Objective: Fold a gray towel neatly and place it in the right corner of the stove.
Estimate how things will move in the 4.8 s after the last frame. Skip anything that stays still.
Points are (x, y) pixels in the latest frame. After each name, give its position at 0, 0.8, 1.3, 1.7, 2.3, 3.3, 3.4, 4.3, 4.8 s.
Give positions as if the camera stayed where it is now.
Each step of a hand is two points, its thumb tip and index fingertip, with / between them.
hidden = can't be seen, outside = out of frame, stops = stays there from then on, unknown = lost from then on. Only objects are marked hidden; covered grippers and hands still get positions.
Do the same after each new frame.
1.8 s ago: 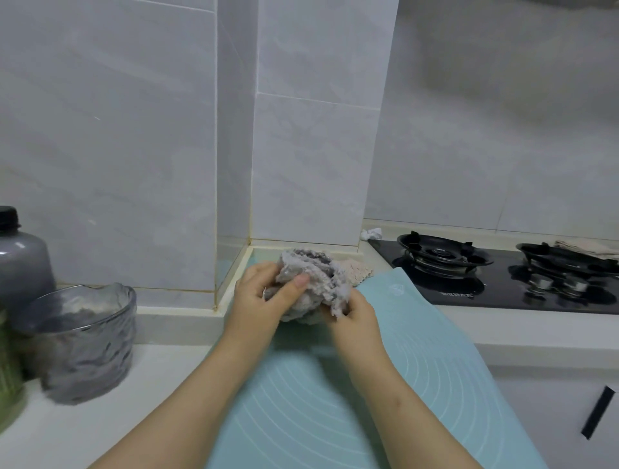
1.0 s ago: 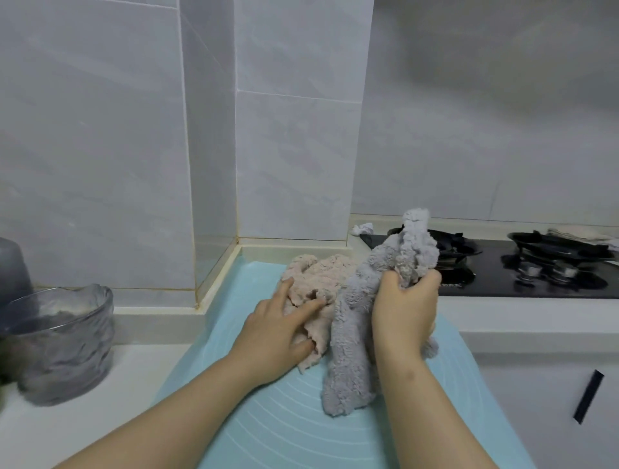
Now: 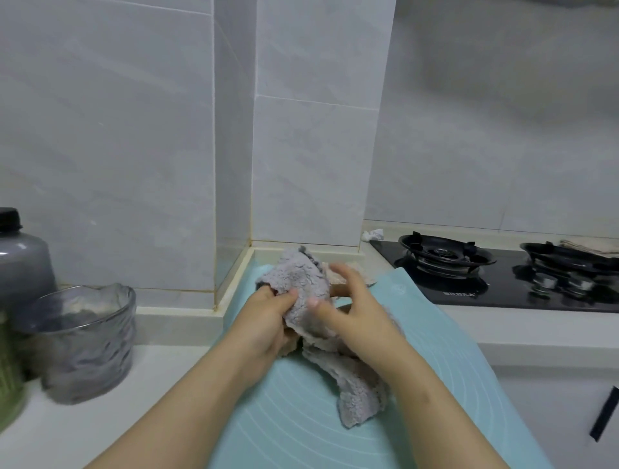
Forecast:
gray towel: (319, 327) (311, 350) (310, 358) (311, 366) (313, 361) (338, 426) (345, 454) outside (332, 447)
left hand: (297, 289)/(309, 281) (256, 274)/(252, 250) (272, 314)/(272, 267) (276, 322)/(284, 300) (265, 432)/(280, 402) (220, 450)/(223, 431) outside/(195, 465) outside (218, 362)/(226, 355)
right hand: (306, 292)/(322, 257) (387, 271)/(380, 267) (386, 296)/(384, 267) (417, 330)/(424, 325) (413, 384)/(405, 382) outside/(482, 448) outside outside (467, 394)/(456, 388)

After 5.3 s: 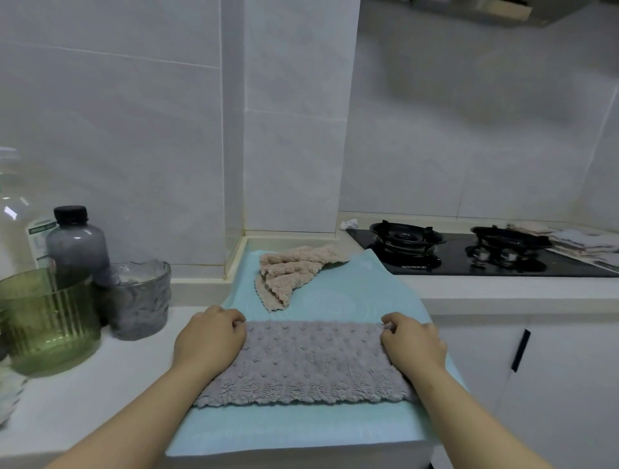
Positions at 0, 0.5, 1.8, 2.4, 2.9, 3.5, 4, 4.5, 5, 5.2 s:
gray towel: (311, 362) (312, 358) (322, 341) (321, 341) (319, 340) (288, 342) (262, 329) (261, 335) (267, 344) (268, 343)
left hand: (238, 313)/(245, 311) (248, 314)/(239, 319) (302, 334)/(296, 307) (302, 334)/(295, 307) (322, 351)/(316, 319) (224, 344)/(245, 340) (218, 316)/(236, 314) (235, 344)/(237, 302) (256, 322)/(259, 303) (254, 327)/(257, 308)
right hand: (394, 324)/(383, 311) (395, 326)/(390, 324) (393, 315)/(378, 314) (389, 312)/(388, 311) (387, 346)/(409, 353) (344, 284)/(350, 273) (207, 347)/(217, 348) (286, 336)/(281, 329) (271, 323)/(284, 297) (277, 326)/(287, 310)

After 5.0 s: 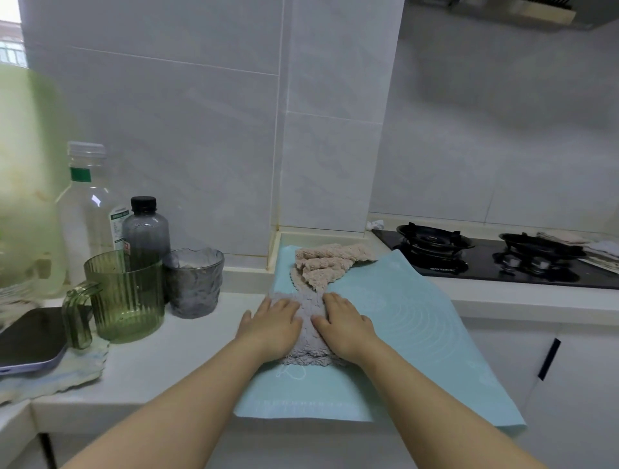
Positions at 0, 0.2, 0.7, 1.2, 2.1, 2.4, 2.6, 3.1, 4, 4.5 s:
gray towel: (308, 331) (308, 331) (311, 328) (313, 316) outside outside outside outside outside outside
left hand: (299, 310)/(300, 293) (297, 315)/(298, 298) (296, 314)/(299, 298) (300, 326)/(262, 320) (612, 281)/(594, 284) outside outside outside outside outside
right hand: (313, 312)/(322, 289) (318, 315)/(324, 302) (323, 317)/(325, 300) (325, 328)/(345, 329) outside outside outside outside outside outside

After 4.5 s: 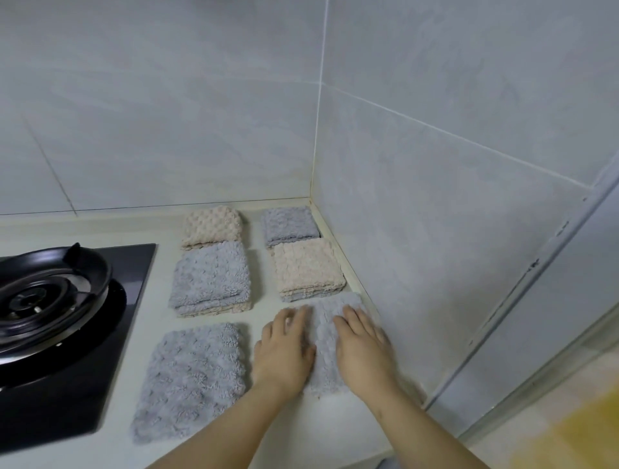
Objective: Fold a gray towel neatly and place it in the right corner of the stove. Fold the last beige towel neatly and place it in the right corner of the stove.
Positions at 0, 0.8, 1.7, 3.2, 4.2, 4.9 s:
gray towel: (324, 343) (351, 339) hidden hidden hidden hidden
left hand: (313, 338)/(304, 299) (272, 329)/(273, 316) unknown
right hand: (339, 358)/(334, 329) (296, 327)/(292, 314) unknown

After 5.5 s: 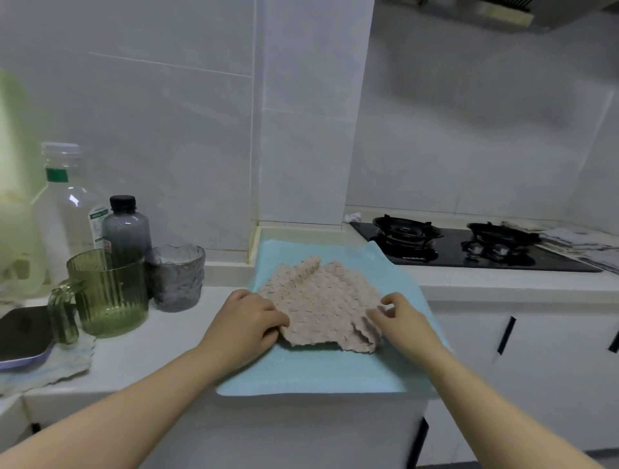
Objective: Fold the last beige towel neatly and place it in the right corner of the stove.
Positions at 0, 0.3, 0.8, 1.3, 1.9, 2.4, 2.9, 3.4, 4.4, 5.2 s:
beige towel: (322, 306) (324, 310) (331, 327) (326, 322) (330, 307) (331, 303) (337, 305) (335, 302) (335, 326) (325, 313)
left hand: (275, 337)/(285, 337) (283, 333)/(295, 335) (279, 275)/(288, 282) (276, 273)/(276, 273) (273, 260)/(278, 251) (303, 304)/(306, 302) (291, 332)/(290, 329) (279, 325)/(277, 327) (260, 336)/(258, 336) (261, 280)/(266, 276)
right hand: (370, 309)/(378, 301) (388, 317)/(382, 320) (386, 298)/(381, 293) (378, 283)/(379, 283) (383, 264)/(381, 260) (356, 304)/(355, 280) (367, 341)/(365, 340) (381, 325)/(383, 335) (419, 363)/(435, 367) (384, 294)/(389, 298)

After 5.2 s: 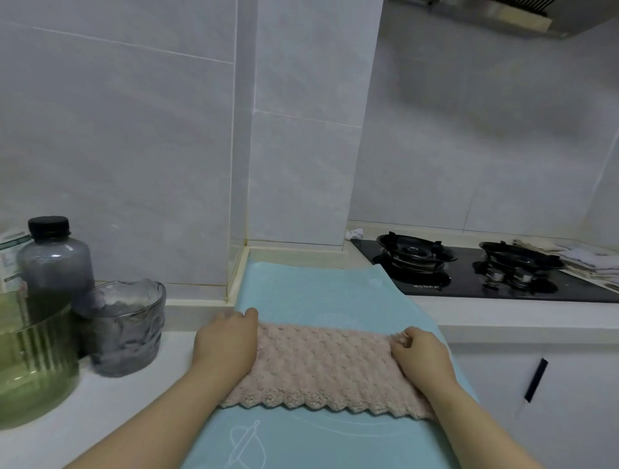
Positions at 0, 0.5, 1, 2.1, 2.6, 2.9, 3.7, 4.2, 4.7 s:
beige towel: (324, 368) (322, 370) (333, 352) (336, 354) (334, 354) (319, 356) (293, 348) (287, 357) (293, 352)
left hand: (242, 323)/(250, 316) (255, 320)/(246, 331) (262, 300)/(263, 299) (295, 344)/(309, 310) (315, 383)/(332, 355) (290, 326)/(297, 312) (275, 323)/(285, 295) (281, 339)/(283, 317) (284, 336)/(282, 319)
right hand: (399, 341)/(406, 350) (396, 342)/(398, 350) (404, 317)/(397, 310) (404, 353)/(421, 348) (410, 353)/(417, 357) (378, 302)/(381, 309) (306, 324)/(309, 332) (297, 338)/(300, 323) (319, 334)/(319, 335)

